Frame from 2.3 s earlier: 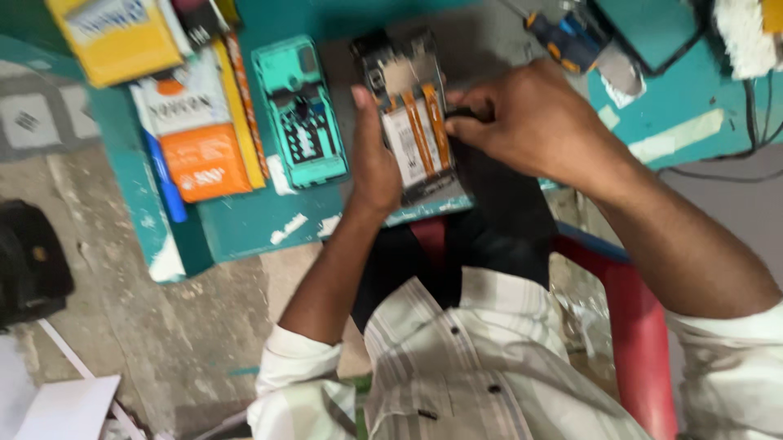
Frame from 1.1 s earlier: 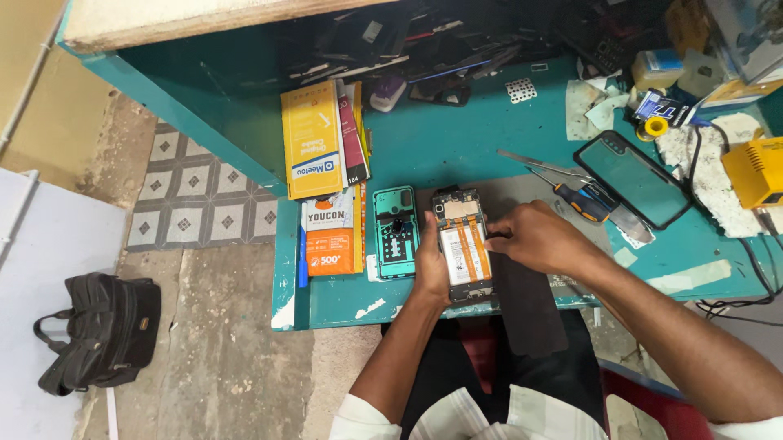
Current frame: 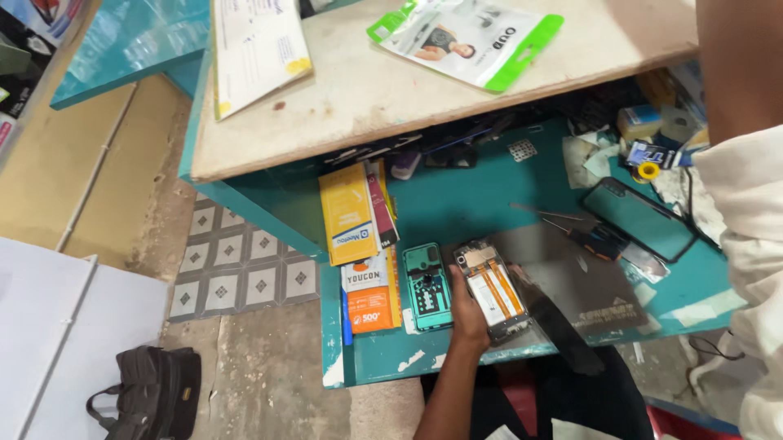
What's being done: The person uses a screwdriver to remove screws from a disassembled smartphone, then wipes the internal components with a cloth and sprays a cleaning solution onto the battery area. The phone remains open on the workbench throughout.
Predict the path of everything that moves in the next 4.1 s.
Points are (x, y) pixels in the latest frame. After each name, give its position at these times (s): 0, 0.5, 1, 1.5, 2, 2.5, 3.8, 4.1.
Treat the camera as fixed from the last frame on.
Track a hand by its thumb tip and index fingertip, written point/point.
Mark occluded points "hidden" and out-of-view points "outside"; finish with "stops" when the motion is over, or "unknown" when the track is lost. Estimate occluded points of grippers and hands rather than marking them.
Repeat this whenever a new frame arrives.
thin black plastic sheet: (558, 324) (562, 329) (576, 318) (576, 304) (575, 290) (548, 274) (547, 277) (557, 301)
clear spray bottle: hidden hidden (733, 387) (617, 405) (579, 349) (560, 333) (567, 339) (600, 318)
left hand: (447, 258)/(497, 246) (451, 261)/(495, 249) (460, 277)/(502, 261) (465, 279)/(496, 265) (458, 281)/(495, 267) (467, 278)/(502, 271) (463, 278)/(512, 276) (462, 278)/(502, 270)

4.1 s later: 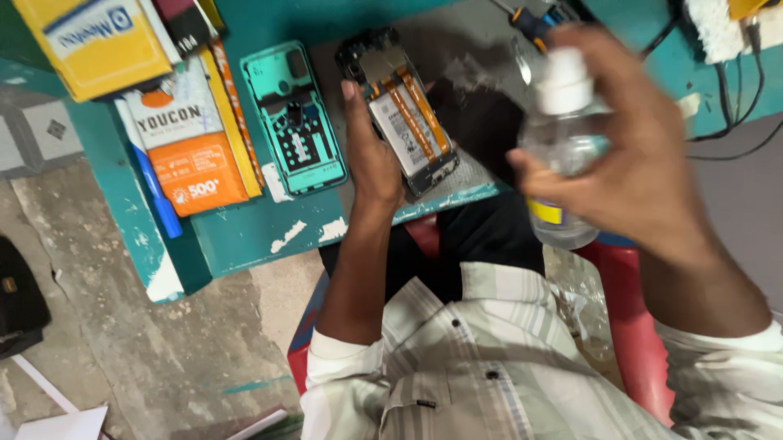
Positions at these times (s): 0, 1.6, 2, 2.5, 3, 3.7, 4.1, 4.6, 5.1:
opened smartphone with exposed battery: (398, 112) (402, 112) (407, 123) (403, 118) (398, 125) (398, 123) (394, 125) (405, 128) (395, 135)
thin black plastic sheet: (483, 122) (500, 141) (498, 166) (506, 187) (510, 187) (509, 199) (506, 187) (515, 183) (501, 194)
left hand: (343, 95)/(406, 76) (344, 89)/(397, 63) (351, 108)/(424, 84) (355, 110)/(418, 82) (347, 116)/(395, 96) (345, 100)/(413, 82) (342, 100)/(400, 83) (352, 109)/(413, 80) (342, 109)/(395, 92)

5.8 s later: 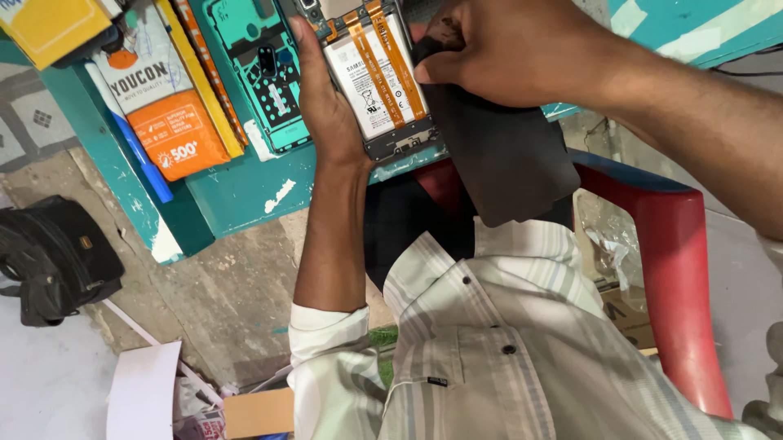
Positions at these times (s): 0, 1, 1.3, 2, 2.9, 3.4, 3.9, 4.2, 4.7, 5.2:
opened smartphone with exposed battery: (368, 67) (372, 65) (374, 65) (383, 57) (388, 46) (393, 43) (393, 45) (392, 49) (382, 53) (385, 54)
thin black plastic sheet: (502, 149) (511, 151) (508, 160) (499, 114) (501, 115) (518, 108) (515, 117) (514, 108) (506, 119) (511, 140)
left hand: (290, 32)/(384, 16) (297, 26)/(393, 14) (304, 25)/(402, 20) (318, 26)/(389, 6) (324, 22)/outside (325, 22)/outside (330, 31)/(404, 2) (327, 18)/outside (310, 14)/outside (316, 23)/outside
right hand: (426, 74)/(457, 61) (428, 83)/(477, 80) (434, 89)/(472, 87) (427, 31)/(484, 32) (443, 18)/(448, 5) (453, 20)/outside (457, 14)/(459, 5) (450, 16)/(451, 1) (432, 37)/(438, 32) (442, 61)/(452, 48)

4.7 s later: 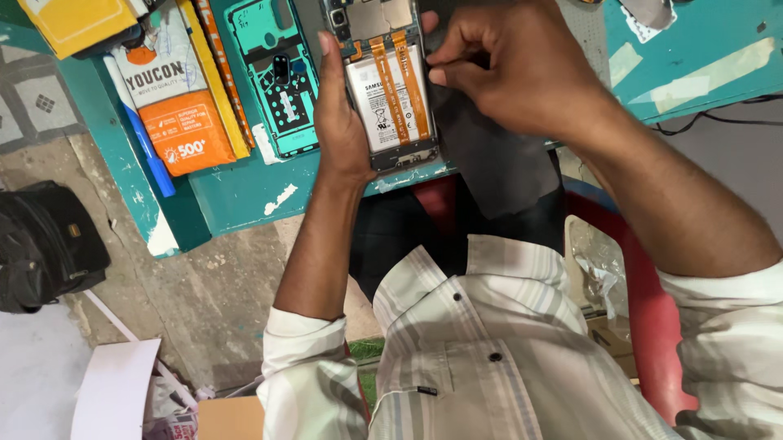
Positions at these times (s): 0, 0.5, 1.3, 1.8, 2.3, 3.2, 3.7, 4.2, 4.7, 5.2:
opened smartphone with exposed battery: (383, 78) (386, 79) (379, 77) (379, 76) (382, 78) (350, 65) (334, 66) (328, 69) (325, 67) (322, 67)
thin black plastic sheet: (495, 149) (500, 169) (495, 171) (496, 160) (498, 150) (466, 39) (418, 68) (418, 71) (416, 79) (407, 90)
left hand: (318, 37)/(410, 15) (323, 46)/(409, 28) (310, 43)/(398, 25) (314, 44)/(412, 23) (321, 43)/(408, 35) (272, 54)/(347, 18) (258, 65)/(306, 22) (254, 66)/(297, 21) (250, 63)/(290, 17) (246, 65)/(289, 18)
right hand: (431, 68)/(438, 64) (440, 91)/(449, 79) (431, 87)/(452, 78) (429, 72)/(445, 64) (424, 59)/(438, 58) (510, 97)/(522, 45) outside outside outside (545, 1)/outside

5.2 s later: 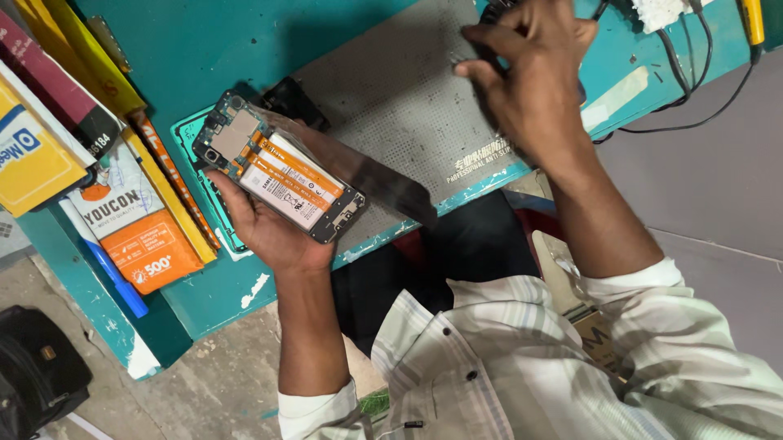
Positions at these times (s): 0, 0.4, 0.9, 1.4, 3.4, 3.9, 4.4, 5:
opened smartphone with exposed battery: (279, 167) (278, 167) (278, 168) (278, 169) (273, 165) (272, 167) (276, 166) (303, 157)
thin black plastic sheet: (361, 169) (362, 170) (362, 169) (362, 170) (364, 194) (359, 191) (364, 189) (406, 147)
small blue and black box: (492, 15) (493, 18) hidden hidden (504, 28) stops
left hand: (208, 183)/(240, 134) (209, 184)/(240, 133) (208, 185)/(239, 134) (205, 186)/(237, 134) (201, 177)/(246, 114) (200, 181)/(249, 119) (202, 179)/(261, 127) (242, 168)/(295, 125)
right hand: (460, 78)/(474, 41) (465, 69)/(483, 42) (496, 17)/(485, 17) (483, 27)/(485, 19) unknown

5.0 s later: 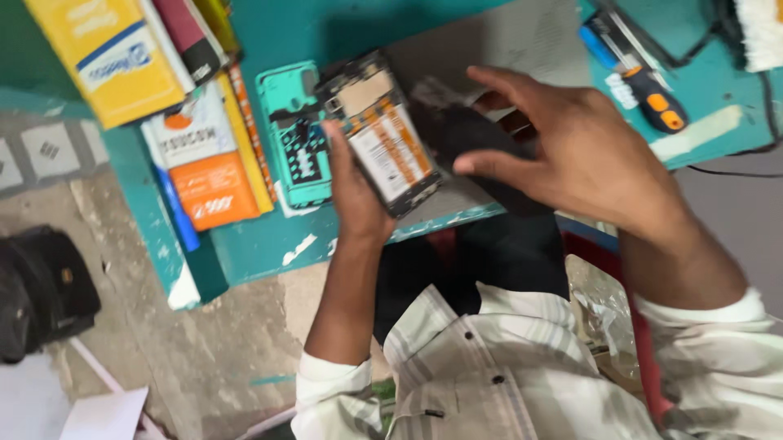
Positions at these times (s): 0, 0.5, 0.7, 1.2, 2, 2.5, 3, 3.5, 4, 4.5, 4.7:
opened smartphone with exposed battery: (379, 133) (396, 141) (398, 142) (397, 140) (395, 138) (407, 154) (407, 143) (412, 140) (405, 144) (395, 148) (395, 151)
thin black plastic sheet: (483, 144) (510, 194) (510, 191) (500, 186) (491, 180) (532, 191) (486, 178) (500, 176) (514, 183) (486, 182) (489, 187)
left hand: (321, 131)/(376, 101) (350, 143)/(411, 134) (350, 150)/(414, 134) (349, 138)/(409, 127) (343, 127)/(415, 116) (341, 121)/(431, 95) (344, 109)/(435, 95) (349, 113)/(438, 87) (342, 117)/(434, 90) (334, 119)/(423, 87) (333, 116)/(422, 88)
right hand: (472, 169)/(480, 82) (434, 137)/(446, 110) (446, 138)/(452, 114) (441, 123)/(443, 106) (433, 119)/(442, 114) (461, 143)/(458, 114) (446, 125)/(450, 110) (454, 127)/(456, 107) (452, 134)/(464, 103) (440, 129)/(445, 116) (443, 141)/(453, 133)

